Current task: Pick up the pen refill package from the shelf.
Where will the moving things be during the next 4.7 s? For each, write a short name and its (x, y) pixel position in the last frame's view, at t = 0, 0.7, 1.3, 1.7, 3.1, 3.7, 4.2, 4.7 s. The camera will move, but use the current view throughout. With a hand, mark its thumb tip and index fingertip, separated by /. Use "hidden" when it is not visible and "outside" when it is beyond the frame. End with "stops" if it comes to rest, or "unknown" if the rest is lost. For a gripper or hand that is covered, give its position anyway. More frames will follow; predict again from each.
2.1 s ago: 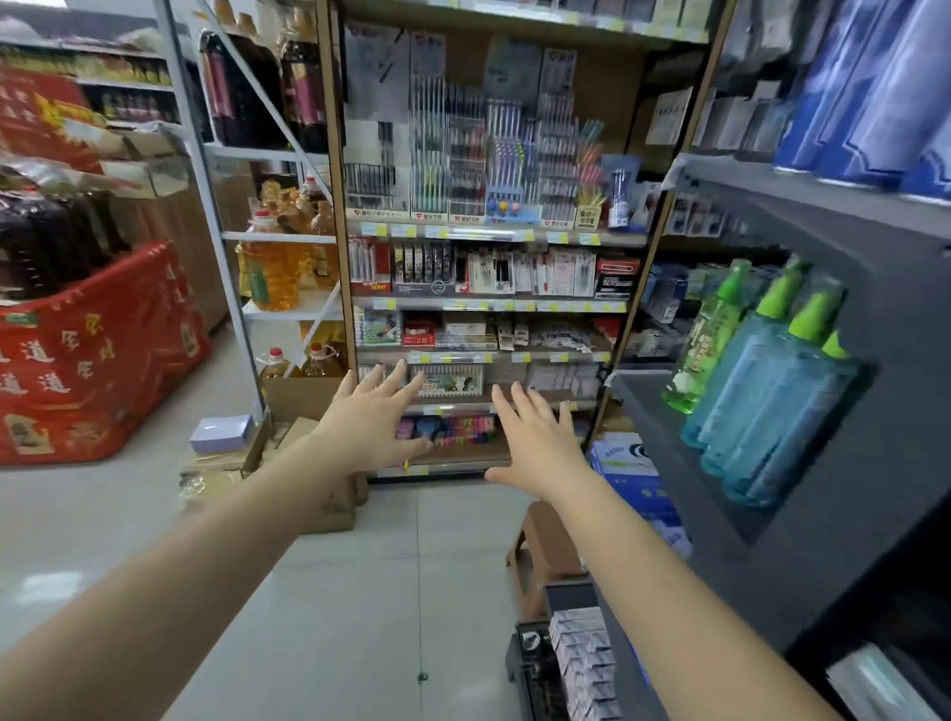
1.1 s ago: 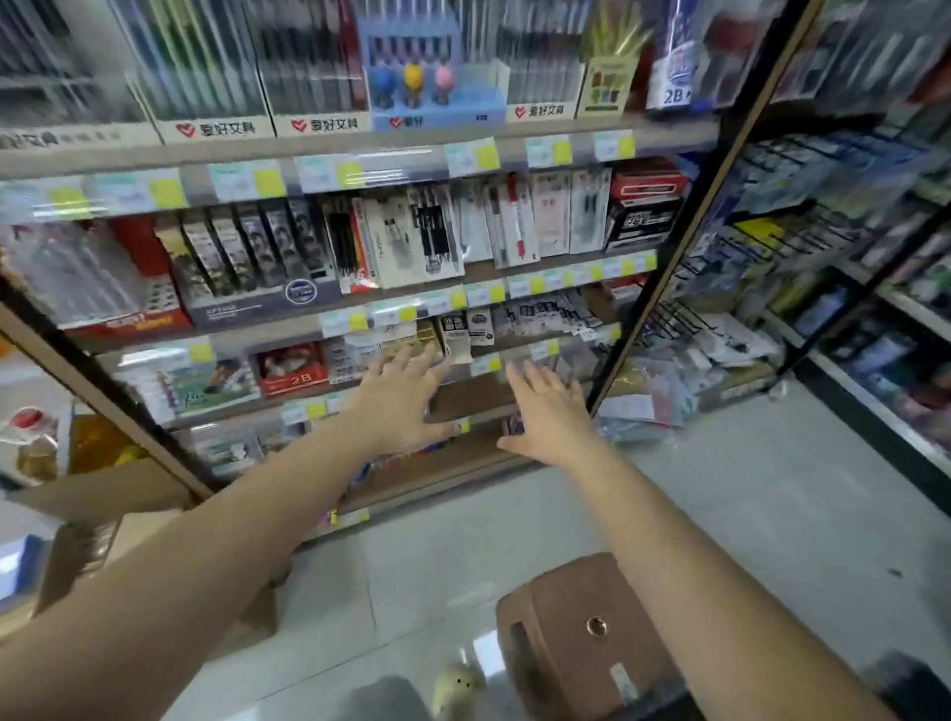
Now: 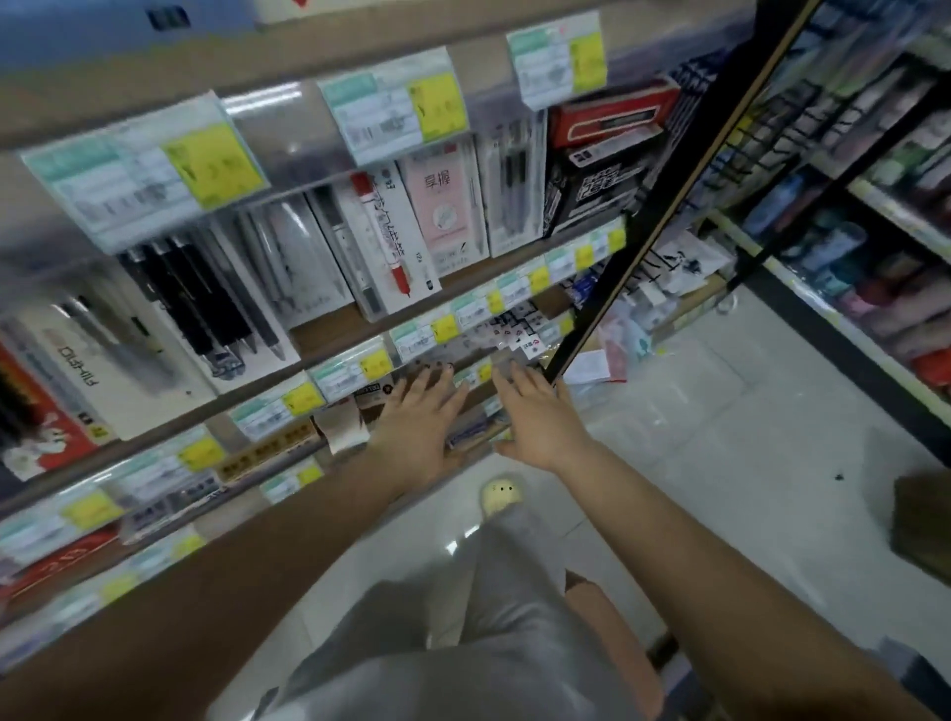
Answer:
bunch of pen refill packets: hidden (437, 285) (437, 285) (459, 291) (504, 355) (486, 348) (490, 349) (482, 348)
left hand: (480, 446)/(467, 371) (484, 408)/(456, 360) (481, 314)/(435, 291) (473, 296)/(447, 302) (468, 371)/(500, 347) (477, 374)/(461, 347) (492, 387)/(511, 387) (487, 390)/(500, 387)
right hand: (490, 441)/(494, 359) (478, 368)/(490, 316) (506, 346)/(514, 295) (519, 332)/(525, 280) (514, 383)/(485, 329) (489, 379)/(486, 374) (489, 371)/(488, 360) (488, 372)/(483, 356)

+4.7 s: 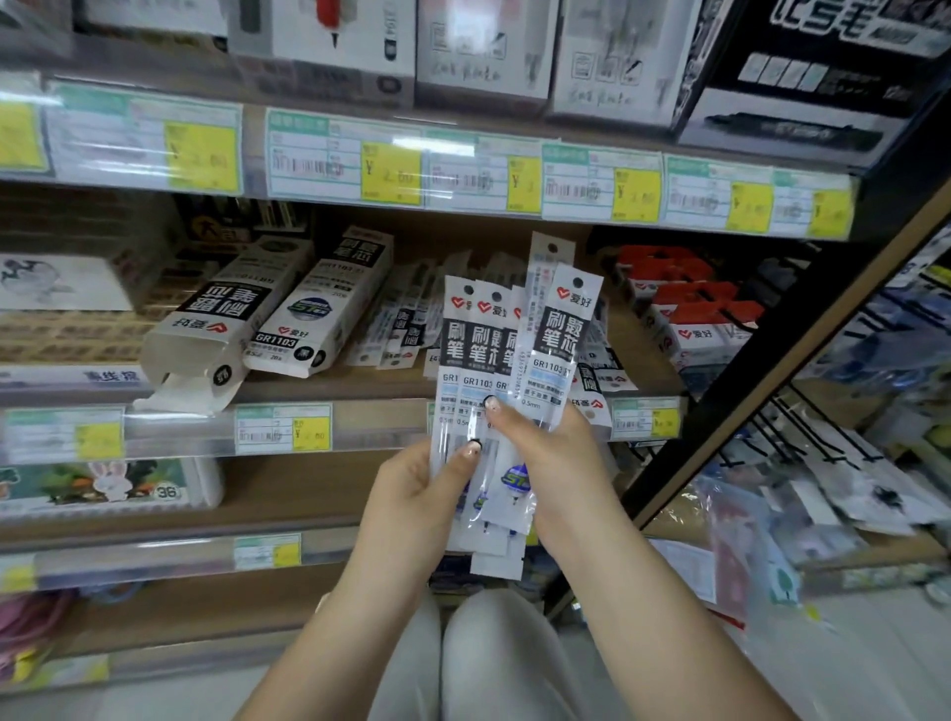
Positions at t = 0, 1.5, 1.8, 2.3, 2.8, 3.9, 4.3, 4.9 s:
left hand: (469, 439)/(495, 445) (466, 438)/(486, 423) (481, 439)/(504, 429) (472, 439)/(502, 426) (487, 454)/(507, 442) (487, 445)/(507, 458) (475, 433)/(493, 434) (456, 435)/(475, 419)
right hand: (483, 403)/(487, 374) (498, 388)/(502, 365) (495, 384)/(499, 363) (510, 383)/(519, 361) (515, 384)/(515, 371) (520, 384)/(523, 355) (521, 379)/(525, 353) (508, 376)/(506, 357)

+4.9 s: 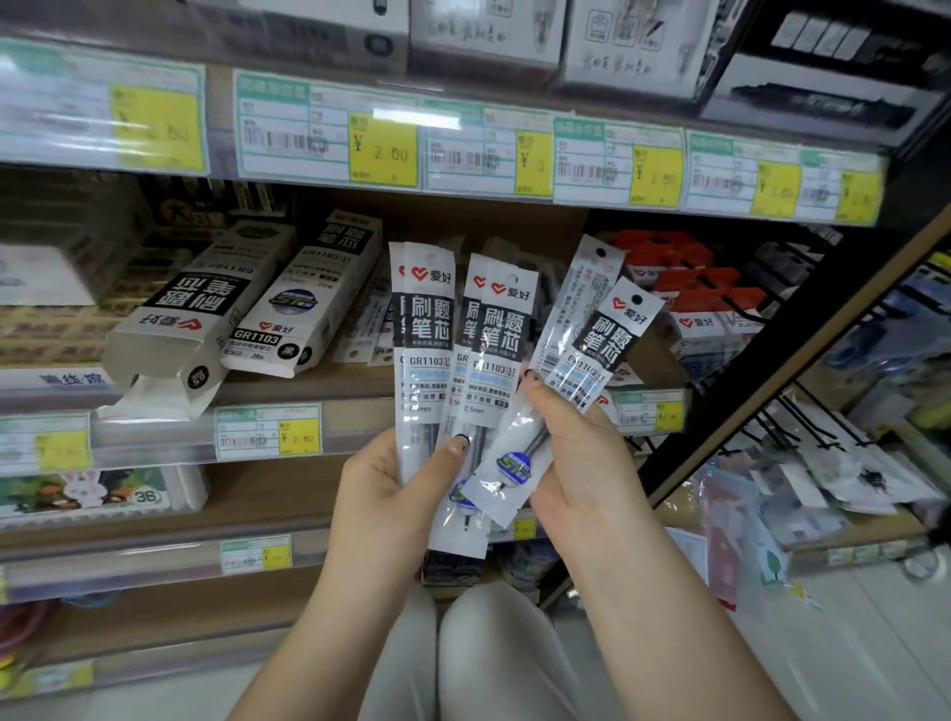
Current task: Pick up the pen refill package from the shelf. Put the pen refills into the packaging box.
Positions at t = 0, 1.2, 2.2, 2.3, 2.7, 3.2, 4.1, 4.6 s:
open white pen refill box: (198, 309) (198, 309) (198, 309) (198, 309) (198, 309) (198, 309) (71, 317) (398, 595)
bunch of pen refill packets: (490, 389) (494, 402) (419, 377) (419, 375) (375, 376) (398, 371) (446, 398) (613, 439)
left hand: (456, 438)/(477, 422) (454, 439)/(469, 444) (448, 420)/(452, 398) (444, 420)/(448, 397) (398, 419)/(400, 392) (418, 420)/(423, 398) outside (289, 568)/(254, 609)
right hand: (511, 374)/(507, 353) (522, 407)/(523, 385) (488, 392)/(455, 372) (486, 380)/(449, 367) (499, 278)/(498, 277) (348, 335)/(326, 348) (406, 372)/(401, 366) (557, 428)/(550, 416)

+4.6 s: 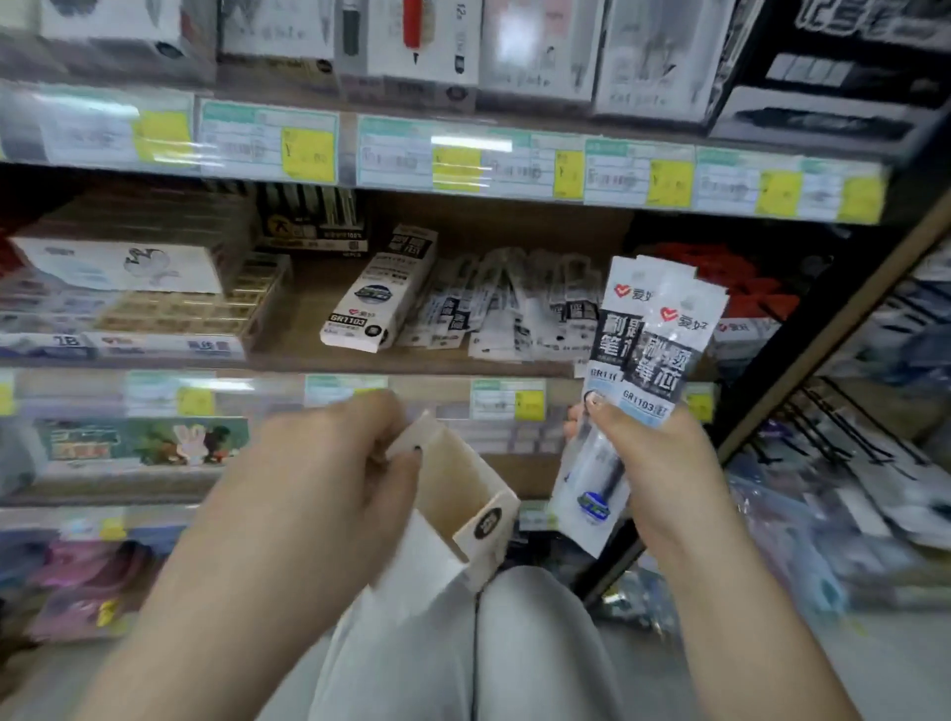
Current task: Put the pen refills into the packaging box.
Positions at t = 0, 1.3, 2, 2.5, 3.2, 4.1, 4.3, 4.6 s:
open white pen refill box: (446, 513) (550, 543) (379, 397) (273, 306) (310, 322) (317, 309) stops
bunch of pen refill packets: (632, 401) (606, 479) hidden hidden hidden hidden hidden hidden
bunch of pen refill packets: hidden (549, 301) (549, 301) (532, 289) (513, 264) (575, 391) (549, 347) (536, 391)
left hand: (366, 472)/(344, 491) (538, 463)/(522, 488) unknown
right hand: (584, 393)/(577, 380) (593, 488)/(608, 404) (592, 299)/(586, 296) (474, 309)/(527, 286) (561, 290)/(542, 297) (625, 316)/(582, 341) (607, 297)/(557, 315) (556, 344)/(555, 334)

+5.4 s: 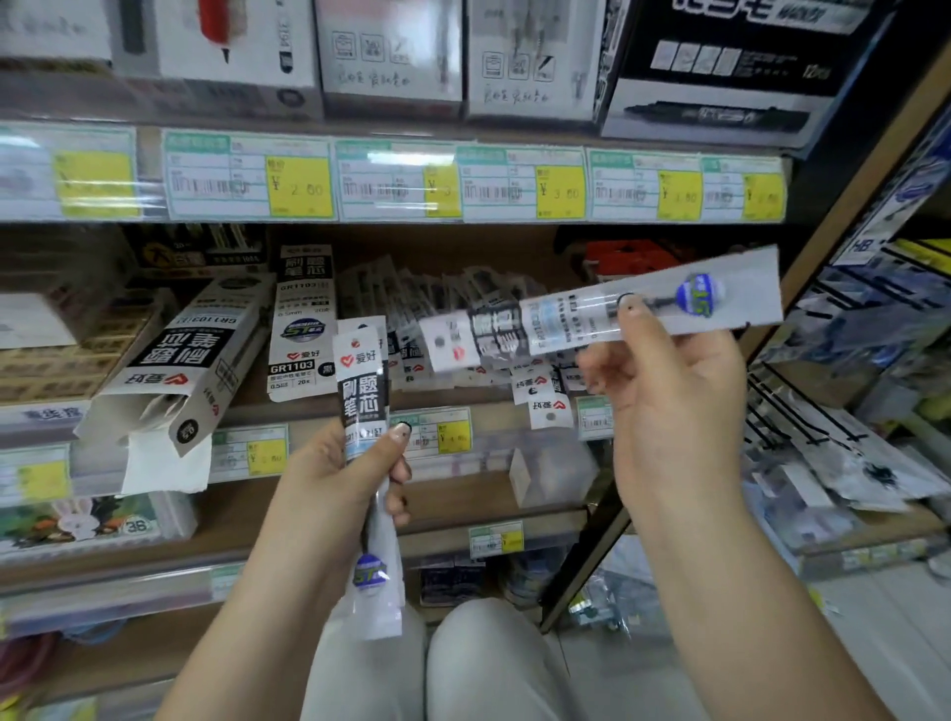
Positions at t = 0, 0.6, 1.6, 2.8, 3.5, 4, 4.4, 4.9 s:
bunch of pen refill packets: (369, 468) (387, 438) (366, 445) (395, 502) (412, 488) (389, 478) (390, 476) (379, 482)
left hand: (401, 426)/(397, 444) (387, 377)/(387, 408) (371, 385)/(391, 412) (407, 456)/(440, 450) (436, 450)/(444, 434) (410, 437)/(413, 431) (415, 438)/(419, 422) (401, 468)/(407, 458)
right hand: (620, 296)/(622, 315) (476, 422)/(473, 416) (512, 318)/(524, 303) (487, 425)/(492, 430) (432, 369)/(441, 322) (495, 323)/(518, 309) (529, 281)/(525, 278) (555, 413)/(548, 394)

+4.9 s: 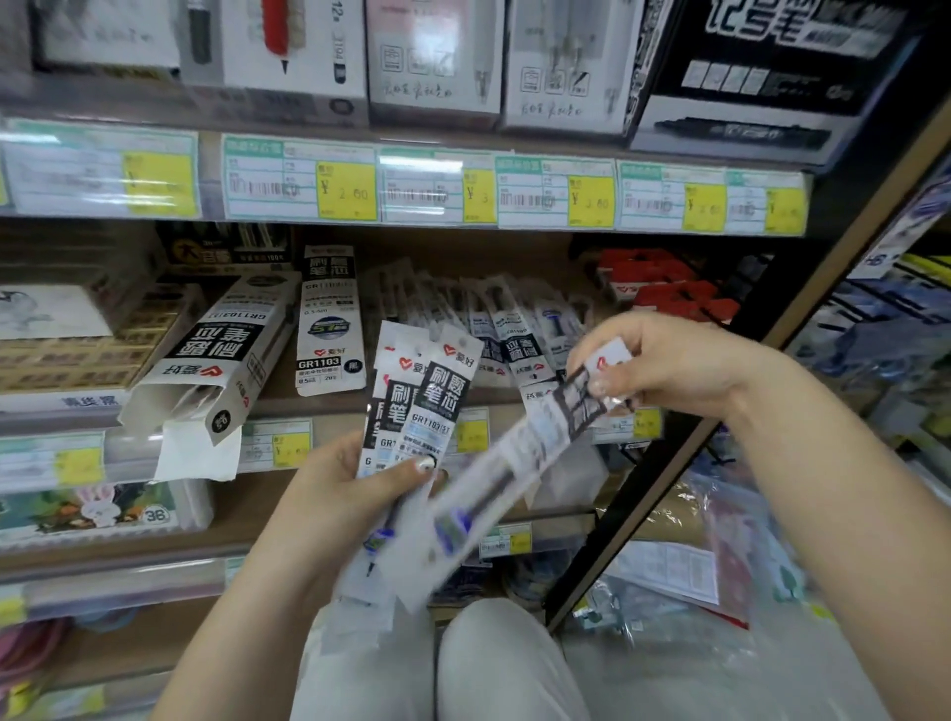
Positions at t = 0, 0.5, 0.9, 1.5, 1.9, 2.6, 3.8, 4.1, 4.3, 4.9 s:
open white pen refill box: (212, 357) (212, 357) (212, 357) (212, 357) (212, 357) (212, 357) (321, 523) (367, 592) (478, 612) (512, 605)
bunch of pen refill packets: (401, 476) (439, 497) (445, 501) (451, 468) (457, 453) (472, 443) (482, 356) (567, 385) (571, 440) (541, 488)
left hand: (423, 463)/(429, 453) (463, 486)/(471, 471) (471, 470)/(482, 460) (433, 430)/(466, 468) (436, 431)/(474, 458) (479, 496)/(499, 508) unknown
right hand: (579, 412)/(571, 394) (481, 399)/(483, 400) (424, 436)/(412, 438) (429, 426)/(417, 397) (441, 407)/(435, 379) (448, 406)/(437, 381) (428, 362)/(423, 344) (505, 380)/(511, 374) (516, 448)/(506, 452) (501, 526)/(496, 491)

